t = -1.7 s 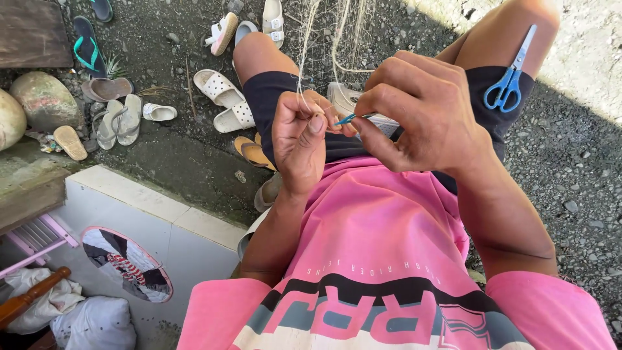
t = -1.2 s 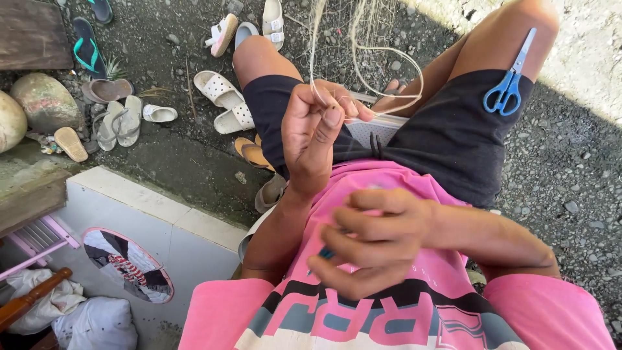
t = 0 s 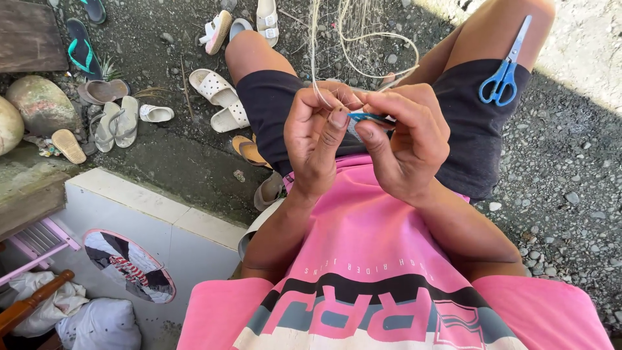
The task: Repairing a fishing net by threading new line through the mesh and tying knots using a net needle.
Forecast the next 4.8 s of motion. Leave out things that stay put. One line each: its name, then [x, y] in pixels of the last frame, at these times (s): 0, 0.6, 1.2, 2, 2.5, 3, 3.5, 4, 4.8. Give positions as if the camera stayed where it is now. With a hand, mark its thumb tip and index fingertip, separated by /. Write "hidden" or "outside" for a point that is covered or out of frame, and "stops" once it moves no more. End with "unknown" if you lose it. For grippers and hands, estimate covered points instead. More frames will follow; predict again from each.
blue net needle: [371, 118] [403, 121] [430, 156] [400, 76] [404, 167] [373, 112] [361, 105] [340, 136] [394, 145]
fishing net with white edge cord: [345, 51] [336, 51] [360, 47] [351, 39] [343, 40] [332, 48] [335, 46] [334, 32] [324, 48]
left hand: [340, 114]/[339, 109] [321, 95]/[319, 95] [370, 85]/[346, 96] [340, 95]/[339, 96] [336, 106]/[326, 103] [317, 141]/[316, 107] [300, 128]/[317, 104] [261, 145]/[315, 112] [324, 132]/[314, 111]
right hand: [364, 128]/[372, 103] [398, 118]/[395, 116] [407, 149]/[389, 148] [409, 76]/[397, 41] [393, 182]/[383, 157] [367, 102]/[383, 109] [362, 103]/[376, 100] [357, 127]/[340, 121] [393, 131]/[391, 133]

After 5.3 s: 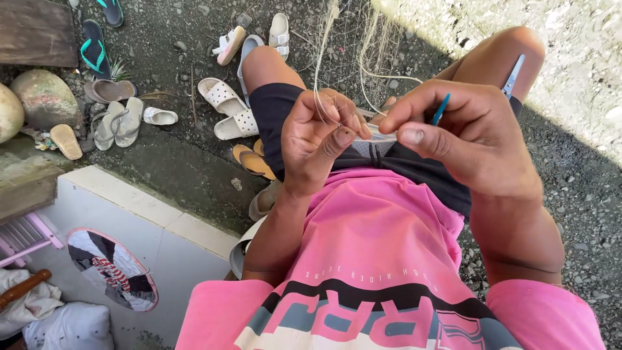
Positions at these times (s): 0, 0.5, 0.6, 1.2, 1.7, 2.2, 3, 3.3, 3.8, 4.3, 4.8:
blue net needle: [439, 111] [518, 71] [561, 53] [535, 103] [434, 157] [540, 54] outside [386, 115] [364, 118] [365, 270] [355, 122]
blue-handled scissors: [510, 82] [510, 82] [500, 97] [499, 102] [393, 127] [496, 96] [514, 93] stops
fishing net with white edge cord: [350, 66] [358, 57] [372, 52] [387, 49] [370, 51] [419, 39] [385, 38] [353, 52] [346, 55] [340, 51] [335, 49]
left hand: [348, 132]/[334, 120] [349, 110]/[341, 109] [372, 103]/[360, 103] [385, 114]/[367, 111] [371, 131]/[354, 127] [419, 79]/[406, 76] [374, 99]/[363, 99] [349, 128]/[340, 127] [339, 139]/[328, 132] [330, 152]/[310, 128] [336, 135]/[315, 131]
right hand: [403, 128]/[388, 125] [507, 74]/[479, 59] [544, 55]/[528, 42] [508, 84]/[500, 78] [398, 133]/[400, 118] [523, 47]/[519, 38] outside [399, 120]/[389, 98] [364, 122]/[364, 110] [361, 283]/[345, 278] [363, 120]/[366, 115]

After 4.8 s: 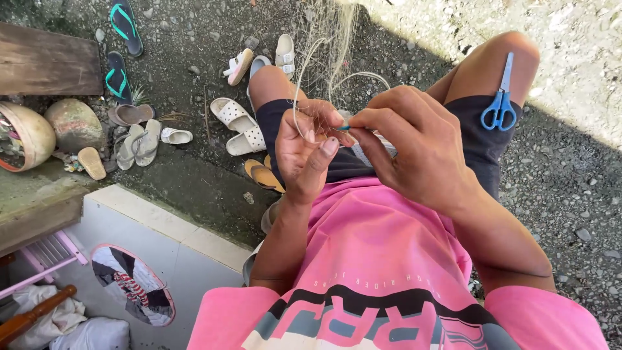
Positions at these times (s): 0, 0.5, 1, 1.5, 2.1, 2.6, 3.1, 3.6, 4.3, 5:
blue net needle: [346, 128] [469, 172] [409, 149] [408, 140] [396, 214] [434, 147] [376, 121] [354, 131] [378, 142] [370, 144]
fishing net with white edge cord: [326, 63] [327, 66] [327, 75] [331, 76] [333, 70] [326, 68] [326, 67] [338, 65] [335, 72] [338, 71]
left hand: [331, 142]/[312, 139] [327, 126]/[314, 127] [324, 132]/[309, 132] [327, 138]/[315, 135] [334, 135]/[311, 140] [313, 136]/[309, 129] [327, 133]/[311, 132] [342, 144]/[326, 139] [326, 172]/[320, 137] [341, 176]/[327, 139]
right hand: [353, 126]/[356, 121] [466, 168]/[434, 178] [378, 145]/[377, 143] [377, 154]/[356, 141] [347, 206]/[332, 194] [396, 140]/[391, 133] [392, 121]/[379, 103] [367, 135]/[373, 123] [383, 139]/[381, 133] [370, 136]/[372, 135]

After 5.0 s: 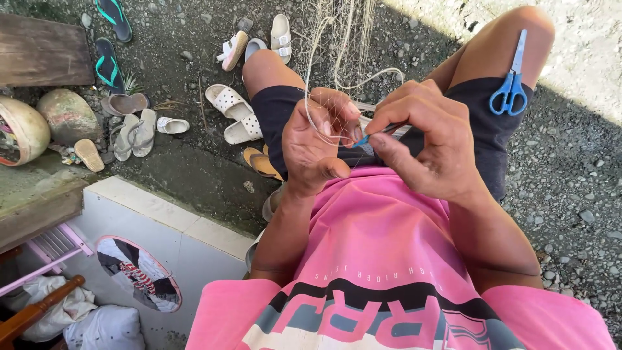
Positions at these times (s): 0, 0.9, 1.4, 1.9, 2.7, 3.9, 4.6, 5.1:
blue net needle: [371, 138] [515, 223] [463, 93] [431, 135] [334, 106] [500, 62] [462, 131] [421, 132]
blue-handled scissors: [512, 79] [512, 79] [512, 79] [512, 79] [512, 79] [510, 52] [411, 106] [381, 112]
fishing net with white edge cord: [335, 58] [337, 64] [338, 59] [341, 55] [342, 42] [403, 51] [368, 51] [362, 52]
left hand: [340, 174]/[324, 133] [335, 131]/[320, 127] [335, 128]/[320, 126] [341, 128]/[321, 124] [338, 105]/[325, 111] [390, 87]/[390, 77] [358, 117]/[371, 112] [354, 122]/[370, 112]
right hand: [371, 130]/[373, 128] [484, 198]/[465, 189] [419, 105]/[392, 100] [388, 151]/[359, 133] [344, 113]/[330, 96] [497, 58]/[529, 46] [431, 107]/[417, 90] [388, 119]/[380, 109]

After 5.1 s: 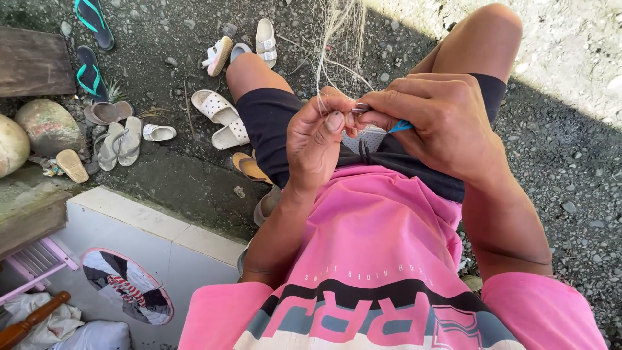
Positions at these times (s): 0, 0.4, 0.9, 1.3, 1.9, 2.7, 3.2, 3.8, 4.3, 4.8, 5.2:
blue net needle: [400, 126] [418, 113] [508, 41] outside [357, 104] [446, 161] [361, 111] [358, 135] [381, 142] [373, 206] [412, 189]
blue-handled scissors: [362, 109] [382, 94] [479, 73] [487, 75] stops
fishing net with white edge cord: [340, 51] [345, 52] [383, 44] [365, 45] [332, 48] [310, 38] [313, 40] [315, 38] [319, 40] stops
left hand: [336, 119]/[351, 109] [341, 111]/[351, 100] [384, 74]/[385, 68] [365, 89]/[354, 87] [339, 128]/[326, 123] [293, 153]/[298, 120] [311, 182]/[305, 129] [301, 140]/[306, 128] [320, 97]/[311, 119] [317, 114]/[319, 128] [339, 122]/[313, 130]
right hand: [368, 115]/[360, 105] [395, 90]/[385, 82] [487, 37]/[491, 35] [597, 45]/[572, 20] [356, 95]/[363, 93] [478, 171]/[483, 154] [347, 109]/[355, 112] [344, 143]/[341, 130] [371, 127]/[372, 110] [357, 185]/[329, 168] [362, 186]/[339, 159]

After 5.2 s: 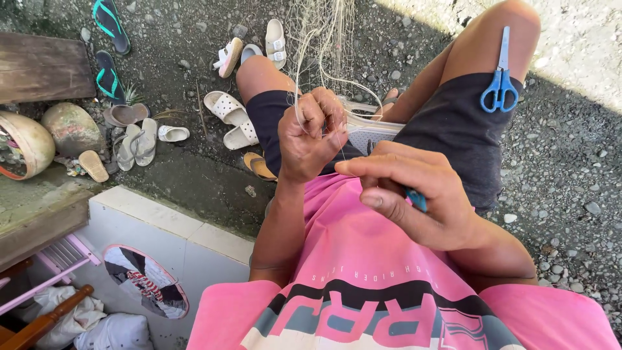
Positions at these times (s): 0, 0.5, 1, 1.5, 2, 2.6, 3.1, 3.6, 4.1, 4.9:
blue net needle: [415, 198] [374, 120] [368, 131] [352, 109] [390, 123] [442, 141] [432, 120] [478, 52] [436, 134] [397, 150]
blue-handled scissors: [502, 75] [502, 75] [502, 75] [502, 75] [502, 75] [502, 75] [502, 75] [491, 39] [385, 120] [354, 126]
fishing net with white edge cord: [323, 51] [317, 48] [326, 48] [335, 27] [329, 28] [320, 44] [347, 42] [382, 34] [333, 50] [326, 57]
left hand: [343, 129]/[317, 136] [310, 148]/[320, 138] [311, 125]/[324, 133] [326, 125]/[348, 105] [292, 162]/[324, 116] [328, 130]/[317, 135] [361, 102]/[337, 127] [386, 98]/[375, 108] [346, 123]/[330, 128] [341, 136]/[323, 137]
right hand: [364, 194]/[341, 166] [374, 132]/[352, 122] [348, 124]/[358, 124] [339, 100]/[335, 92] [326, 127]/[314, 128] [404, 136]/[394, 124] [381, 129]/[375, 128] [469, 49]/[506, 40] [391, 125]/[381, 106] [355, 140]/[359, 123]

